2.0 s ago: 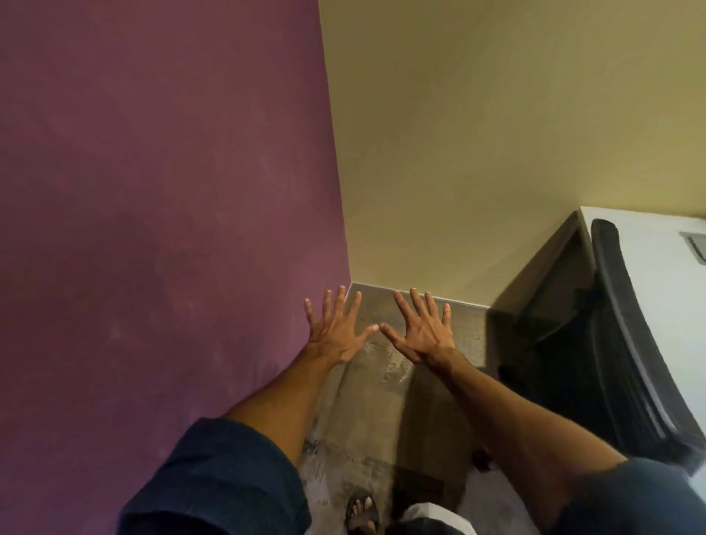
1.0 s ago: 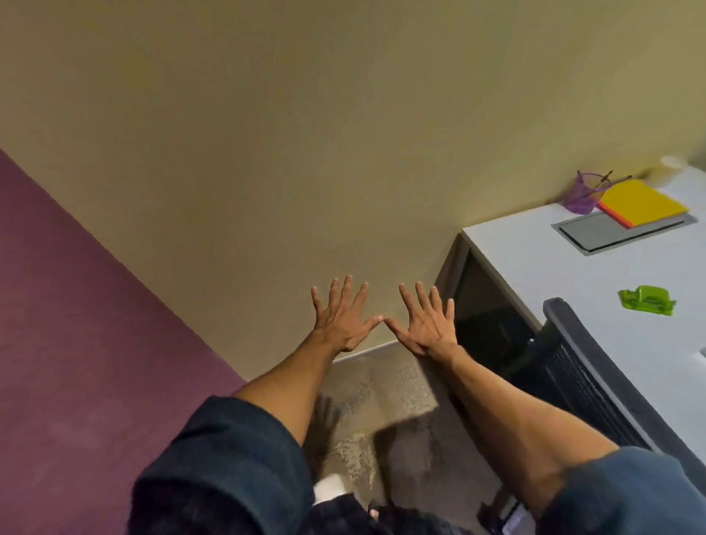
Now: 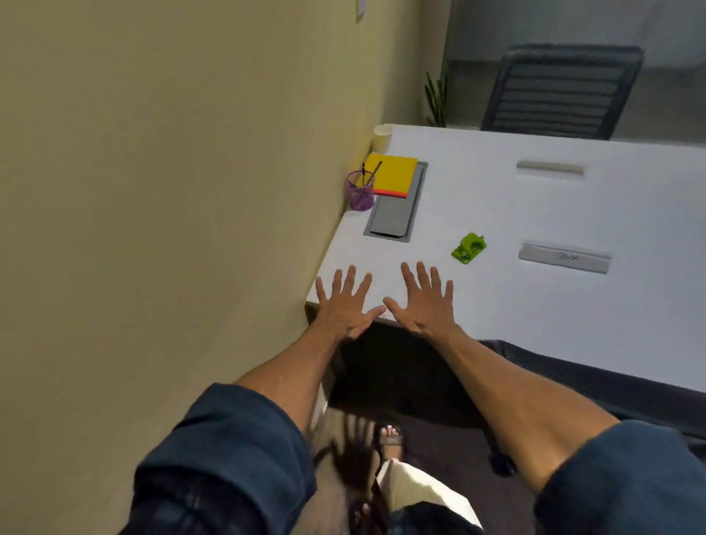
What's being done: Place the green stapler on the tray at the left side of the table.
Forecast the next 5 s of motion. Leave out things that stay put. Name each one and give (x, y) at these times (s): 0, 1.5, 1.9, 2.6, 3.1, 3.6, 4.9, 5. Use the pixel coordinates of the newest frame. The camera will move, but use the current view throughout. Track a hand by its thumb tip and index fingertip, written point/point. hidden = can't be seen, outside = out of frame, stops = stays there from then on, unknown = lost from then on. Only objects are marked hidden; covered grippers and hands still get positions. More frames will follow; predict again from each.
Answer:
green stapler: (469, 248) (462, 249) (435, 241) (357, 227) (348, 227) stops
left hand: (383, 303)/(368, 270) (425, 248)/(419, 230) (399, 253)/(392, 234) (357, 274)/(352, 254) (356, 277)/(352, 253) (356, 277)/(351, 254) (366, 264)/(353, 235) (367, 269)/(354, 238)
right hand: (387, 294)/(406, 261) (453, 261)/(474, 237) (426, 256)/(444, 230) (351, 240)/(360, 213) (342, 240)/(351, 215) (339, 236)/(349, 210) (369, 250)/(387, 227) (371, 259)/(390, 234)

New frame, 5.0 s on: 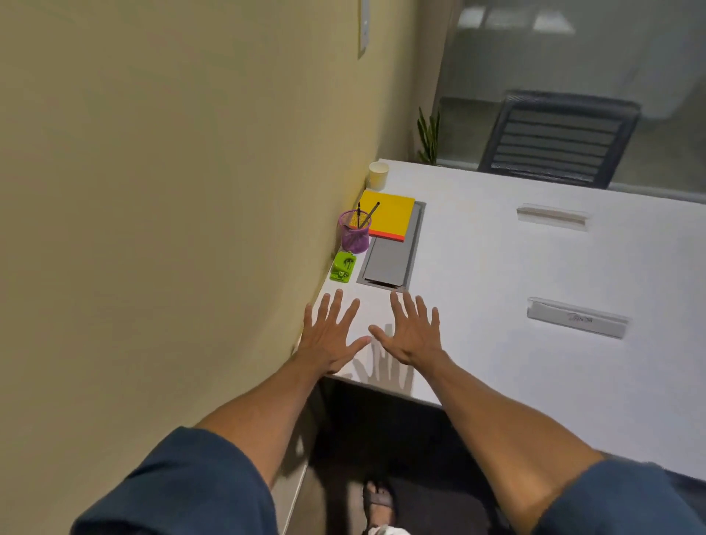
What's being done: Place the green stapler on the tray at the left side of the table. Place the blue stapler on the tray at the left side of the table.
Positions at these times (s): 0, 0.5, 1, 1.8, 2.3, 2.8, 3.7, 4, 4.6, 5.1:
left hand: (369, 336)/(356, 296) (395, 484)/(386, 414) outside outside outside outside outside outside outside outside
right hand: (374, 323)/(396, 292) (409, 489)/(443, 431) outside outside outside outside outside outside outside outside

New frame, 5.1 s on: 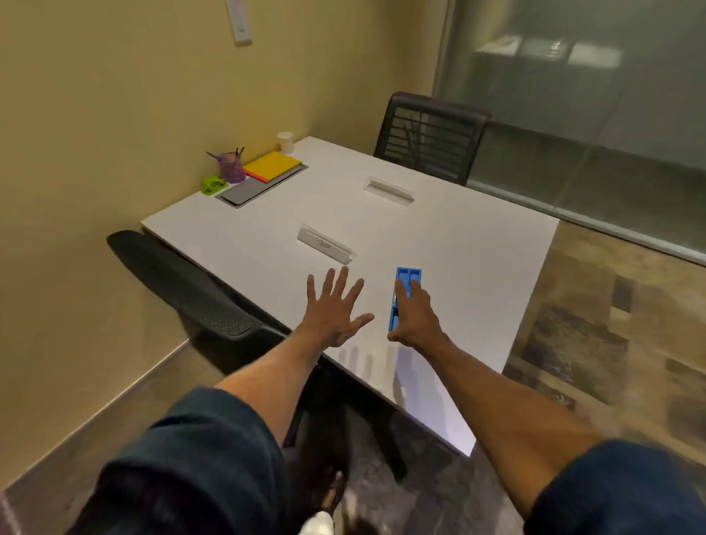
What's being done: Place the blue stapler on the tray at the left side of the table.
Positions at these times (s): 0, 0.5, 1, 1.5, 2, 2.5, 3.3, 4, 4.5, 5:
blue stapler: (404, 296) (277, 265) (13, 308) outside outside outside (139, 176) (184, 196) stops
left hand: (373, 310)/(360, 274) (244, 307)/(217, 259) outside outside outside outside (106, 211)/(115, 192) (153, 219)/(164, 206) (148, 231)/(162, 217) (148, 233)/(162, 217)
right hand: (389, 337)/(402, 279) (271, 324)/(266, 252) (22, 376)/outside outside outside (0, 225)/outside (122, 200)/(142, 172) (163, 211)/(187, 191) (166, 208)/(196, 191) (170, 213)/(201, 191)

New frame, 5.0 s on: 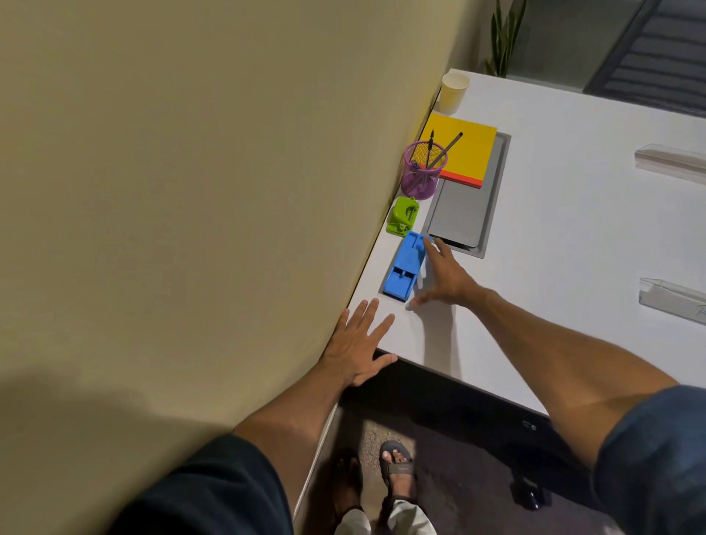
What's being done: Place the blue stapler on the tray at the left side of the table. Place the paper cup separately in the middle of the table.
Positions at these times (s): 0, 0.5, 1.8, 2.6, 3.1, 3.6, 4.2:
blue stapler: (404, 266) (391, 263) (387, 265) (387, 265) (387, 265) (387, 265) hidden
left hand: (394, 354)/(390, 310) (395, 354)/(391, 311) (410, 351)/(387, 305) (435, 505)/(429, 422) outside outside outside
right hand: (407, 302)/(426, 239) (391, 300)/(407, 241) (408, 315)/(427, 269) (447, 469)/(496, 411) outside outside outside

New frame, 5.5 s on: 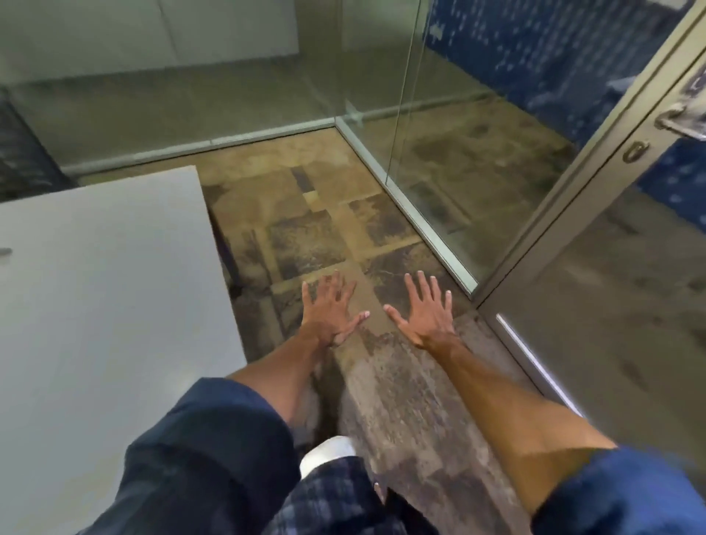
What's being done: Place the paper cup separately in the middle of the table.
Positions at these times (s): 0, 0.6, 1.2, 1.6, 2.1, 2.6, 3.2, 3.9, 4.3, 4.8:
left hand: (369, 310)/(351, 278) (295, 193)/(275, 178) (244, 121)/(222, 112) (212, 88)/(189, 86) (136, 76)/(112, 76) (55, 71)/(27, 73) outside outside outside outside
right hand: (388, 305)/(411, 273) (307, 190)/(318, 171) (259, 122)/(261, 107) (218, 84)/(217, 72) (144, 70)/(139, 61) (58, 67)/(46, 61) outside outside outside outside

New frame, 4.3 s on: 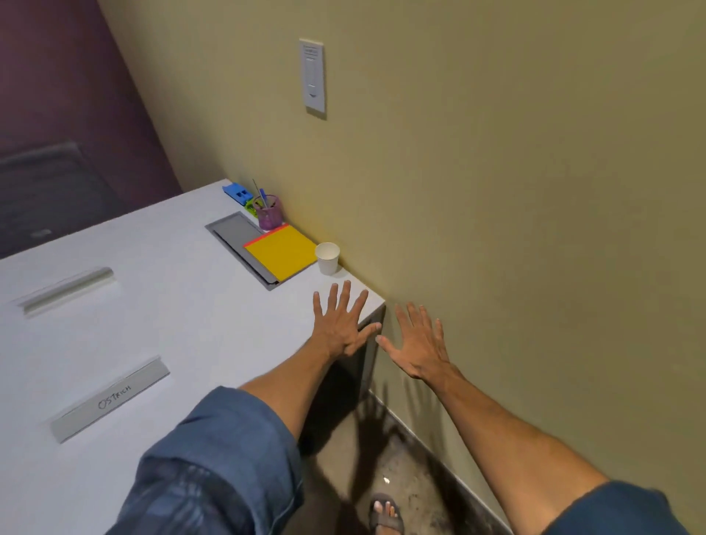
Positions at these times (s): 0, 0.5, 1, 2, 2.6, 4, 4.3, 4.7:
white paper cup: (328, 257) (328, 257) (325, 255) (302, 249) (207, 265) (169, 302) (179, 306) (183, 304)
white paper cup: hidden hidden hidden hidden (211, 282) (83, 321) (81, 332) (93, 331)
left hand: (377, 320)/(362, 287) (332, 279)/(314, 257) (316, 262)/(300, 246) (296, 266)/(276, 247) (236, 284)/(192, 272) (105, 330)/(72, 318) (103, 341)/(71, 329) (114, 341)/(82, 330)
right hand: (379, 334)/(400, 303) (343, 283)/(352, 258) (321, 265)/(322, 239) (304, 255)/(289, 235) (220, 284)/(183, 256) (177, 318)/(160, 292) (190, 315)/(172, 296) (196, 313)/(176, 297)

